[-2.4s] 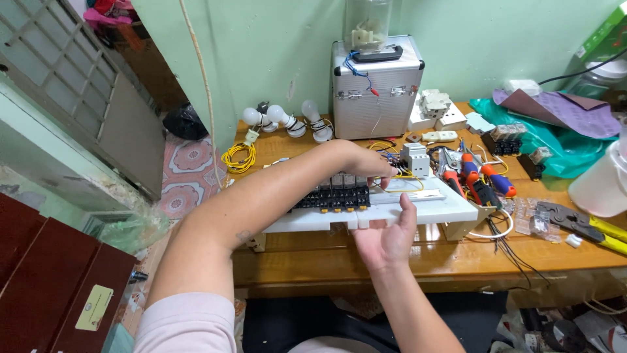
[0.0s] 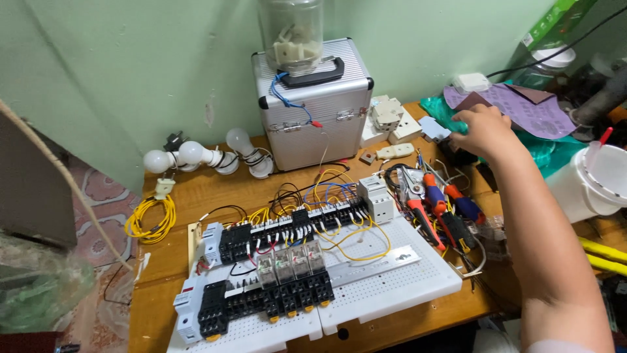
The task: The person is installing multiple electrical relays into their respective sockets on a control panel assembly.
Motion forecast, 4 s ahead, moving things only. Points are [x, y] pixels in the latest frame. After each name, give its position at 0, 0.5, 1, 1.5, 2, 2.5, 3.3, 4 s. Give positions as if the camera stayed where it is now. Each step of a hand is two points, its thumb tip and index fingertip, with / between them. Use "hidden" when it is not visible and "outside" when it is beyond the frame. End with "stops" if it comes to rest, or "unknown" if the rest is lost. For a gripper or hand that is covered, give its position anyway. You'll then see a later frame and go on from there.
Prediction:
clear relay on black socket: [458, 147] [459, 144] [392, 221] [341, 259] [340, 268] [338, 277] [336, 268] [336, 268]
right hand: [454, 135]/[454, 120] [463, 140]/[467, 126] [410, 212]/[393, 193] [347, 249]/[339, 236] [337, 267]/[331, 249] [342, 284]/[341, 252] [264, 234]/[299, 254] [290, 219]/[296, 233]

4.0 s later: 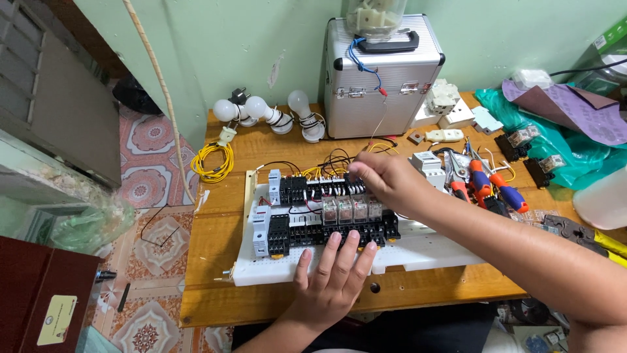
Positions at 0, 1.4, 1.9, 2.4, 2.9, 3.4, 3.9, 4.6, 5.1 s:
clear relay on black socket: [545, 169] [545, 169] [545, 169] [560, 145] [419, 206] [402, 198] [401, 198] [404, 217] [404, 225]
left hand: [370, 259]/[372, 243] [370, 276]/[377, 274] unknown
right hand: [353, 167]/[353, 183] [388, 133]/[368, 142] [579, 144]/[577, 136] [570, 149]/[571, 136] [429, 177]/[406, 192] [403, 176]/[389, 180] [404, 169]/[391, 185] [406, 212]/[386, 188] [412, 213]/[400, 194]

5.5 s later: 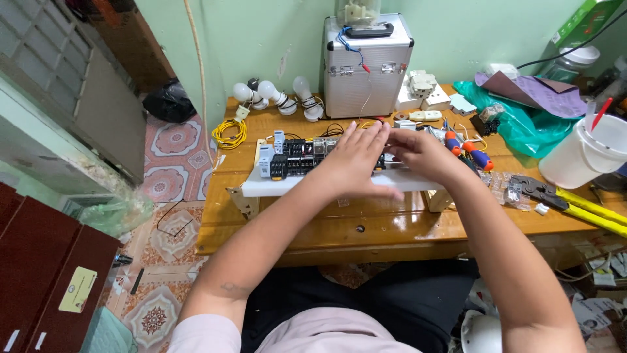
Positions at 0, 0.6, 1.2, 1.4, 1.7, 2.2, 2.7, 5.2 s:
left hand: [403, 198]/[388, 126] [381, 142]/[379, 132] [381, 141]/[380, 128] [386, 154]/[378, 132] [371, 205]/[376, 134] [365, 178]/[377, 132] [365, 194]/[376, 134] unknown
right hand: [390, 153]/[376, 134] [400, 151]/[393, 142] [389, 160]/[390, 165] [381, 171]/[384, 170] [389, 184]/[394, 165] [390, 176]/[395, 164] [391, 174]/[380, 148] [453, 116]/[460, 100]

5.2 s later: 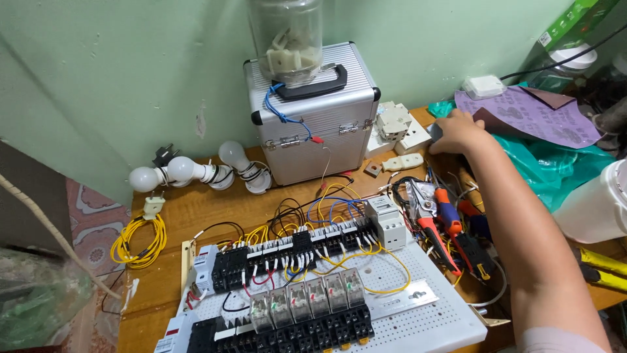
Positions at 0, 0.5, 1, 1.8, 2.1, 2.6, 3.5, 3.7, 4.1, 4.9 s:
light blue-grey fuse holder: [436, 131] [480, 110] [406, 296] [383, 277] [381, 282] [382, 294] [384, 313] [382, 298] [381, 287] [376, 314]
right hand: [433, 147]/[437, 123] [491, 103]/[470, 100] [402, 258]/[372, 276] [382, 246]/[356, 257] [377, 247]/[358, 261] [366, 266]/[358, 253] outside/[360, 277] [401, 348]/[367, 267] [401, 335]/[369, 260] outside

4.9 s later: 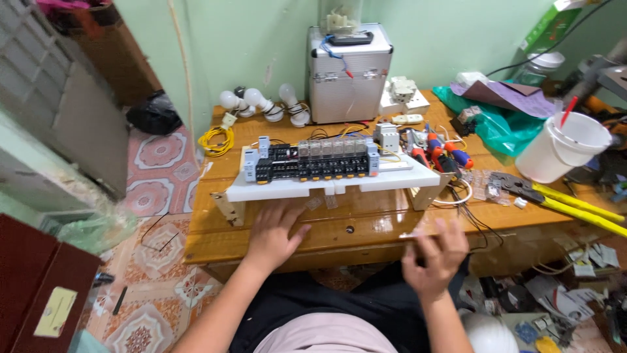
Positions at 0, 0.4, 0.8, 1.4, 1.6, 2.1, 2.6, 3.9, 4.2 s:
clear relay on black socket: [463, 121] [463, 121] [464, 123] [398, 143] [396, 148] [398, 151] [398, 152] [384, 160] [385, 163]
left hand: [308, 229]/[304, 207] [309, 230]/[297, 206] [306, 236]/[290, 223] [306, 234]/[292, 220] [304, 232]/[292, 214] [306, 232]/[296, 214] [305, 231]/[297, 213] [306, 230]/[302, 212] [320, 243]/[323, 231]
right hand: [409, 239]/[413, 226] [498, 139]/[500, 130] [474, 127]/[466, 109] [411, 121]/[401, 132] [401, 125]/[396, 139] [403, 133]/[402, 147] [405, 132]/[404, 132] [384, 165]/[372, 136] [393, 205]/[376, 137]

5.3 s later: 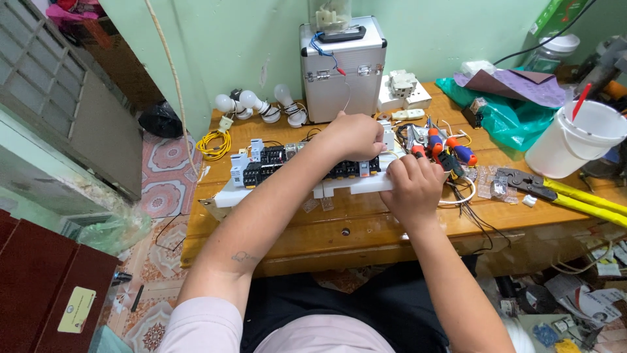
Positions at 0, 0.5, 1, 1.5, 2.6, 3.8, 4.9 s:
clear relay on black socket: [474, 112] [474, 112] [474, 112] [474, 112] [461, 103] [390, 150] [382, 158]
left hand: [383, 145]/[378, 148] [383, 146]/[375, 143] [387, 150]/[377, 142] [376, 135]/[380, 129] [331, 245]/[333, 238] [331, 244]/[331, 236] [325, 258]/[328, 247]
right hand: [391, 177]/[393, 172] [384, 171]/[377, 163] [383, 171]/[380, 162] [378, 184]/[381, 167] [473, 95]/[472, 96] [381, 144]/[382, 140] [376, 150]/[370, 143]

